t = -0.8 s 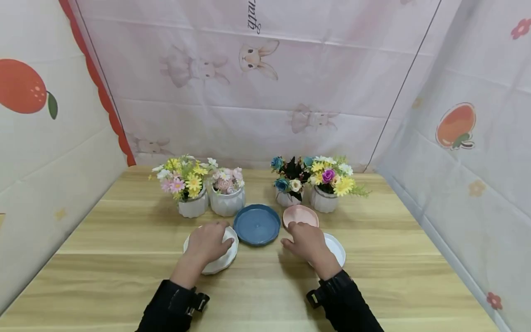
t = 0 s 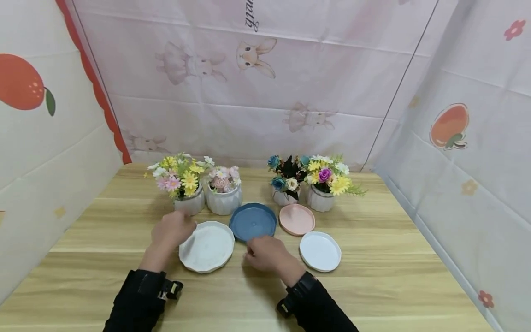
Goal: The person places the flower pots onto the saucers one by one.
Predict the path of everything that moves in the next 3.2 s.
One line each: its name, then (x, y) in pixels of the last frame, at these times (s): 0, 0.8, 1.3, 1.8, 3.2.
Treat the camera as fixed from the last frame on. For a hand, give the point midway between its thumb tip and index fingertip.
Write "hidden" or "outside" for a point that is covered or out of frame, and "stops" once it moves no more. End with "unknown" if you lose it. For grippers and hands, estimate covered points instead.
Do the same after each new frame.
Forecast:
left hand: (189, 220) (174, 200) (178, 191) (183, 189) (184, 185)
right hand: (245, 255) (231, 258) stops

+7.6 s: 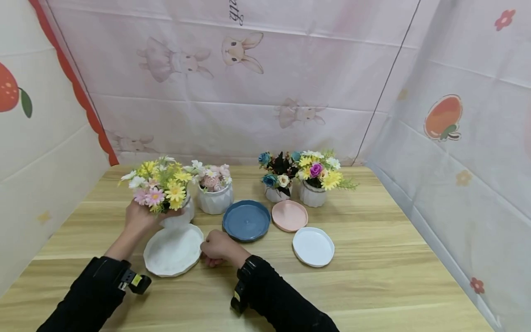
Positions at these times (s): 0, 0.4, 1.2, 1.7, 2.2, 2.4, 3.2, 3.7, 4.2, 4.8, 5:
white scalloped saucer: (173, 249) (174, 250) (175, 257) (175, 257) (173, 257) (169, 256) (160, 255) (154, 253) stops
white pot with yellow and pink daisies: (167, 194) (163, 200) (170, 219) (169, 221) (166, 221) (163, 221) (153, 222) (143, 221) stops
left hand: (166, 197) (166, 200) (170, 224) (175, 225) (173, 225) (169, 224) (154, 225) (143, 222) (141, 222) (143, 223) (136, 230)
right hand: (201, 252) (201, 252) (203, 251) (202, 252) (200, 251) (197, 251) (185, 249) (180, 247) (180, 245) (182, 252) (182, 254)

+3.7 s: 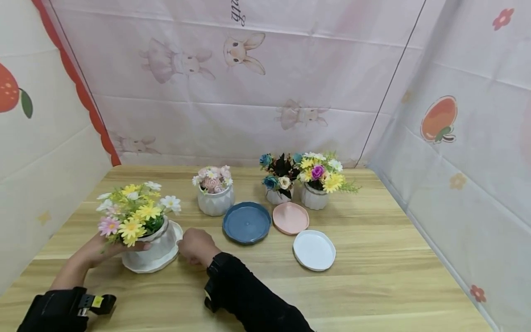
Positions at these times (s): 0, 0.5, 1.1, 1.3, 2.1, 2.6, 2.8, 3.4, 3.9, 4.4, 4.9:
left hand: (143, 223) (140, 222) (143, 223) (135, 231) (131, 258) (147, 268) (156, 266) (185, 255) (199, 246) (208, 231) (209, 221)
right hand: (180, 249) (179, 247) (181, 254) (181, 256) (190, 255) (202, 252) (206, 251) (215, 240) (228, 237) (235, 232) (241, 231)

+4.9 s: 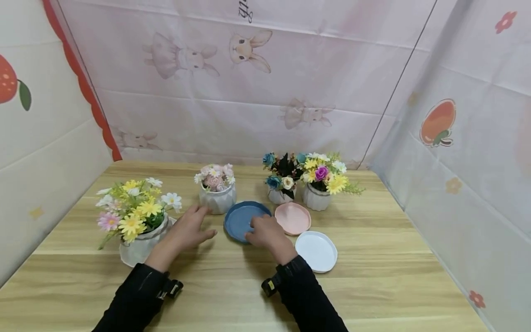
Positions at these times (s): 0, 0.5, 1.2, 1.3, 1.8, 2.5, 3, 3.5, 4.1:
blue saucer: (246, 220) (246, 220) (246, 220) (246, 220) (249, 222) (249, 222) (250, 216) (241, 225) (216, 235)
left hand: (211, 220) (211, 208) (204, 193) (205, 191) (209, 187) stops
right hand: (243, 230) (250, 229) (262, 232) (263, 232) (269, 232) (267, 235) (269, 226) (263, 231) (240, 236)

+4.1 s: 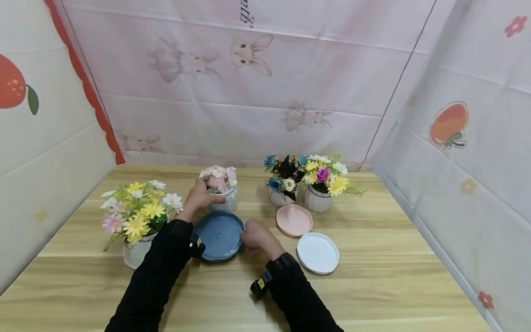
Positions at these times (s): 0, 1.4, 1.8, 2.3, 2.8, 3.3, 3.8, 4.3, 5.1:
white pot with pale pink flowers: (220, 191) (220, 191) (218, 189) (218, 188) (220, 201) (218, 212) (215, 220) (213, 221) (213, 216)
left hand: (210, 188) (212, 187) (211, 184) (209, 182) (209, 195) (209, 206) (205, 215) stops

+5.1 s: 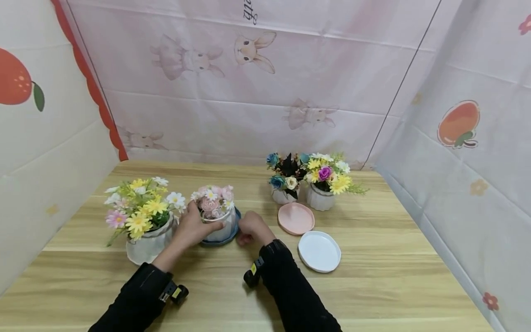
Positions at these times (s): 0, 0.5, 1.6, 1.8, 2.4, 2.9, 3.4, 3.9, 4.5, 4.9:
blue saucer: (219, 234) (218, 225) (217, 219) stops
white pot with pale pink flowers: (215, 213) (216, 204) (215, 197) stops
left hand: (205, 211) (207, 201) (205, 195) (206, 195) (205, 195) (206, 197) (206, 204) (209, 213) (207, 235) (216, 234)
right hand: (239, 229) (237, 219) (234, 213) (233, 213) (232, 215) (236, 219) (241, 221) (244, 227) (246, 229) (249, 227)

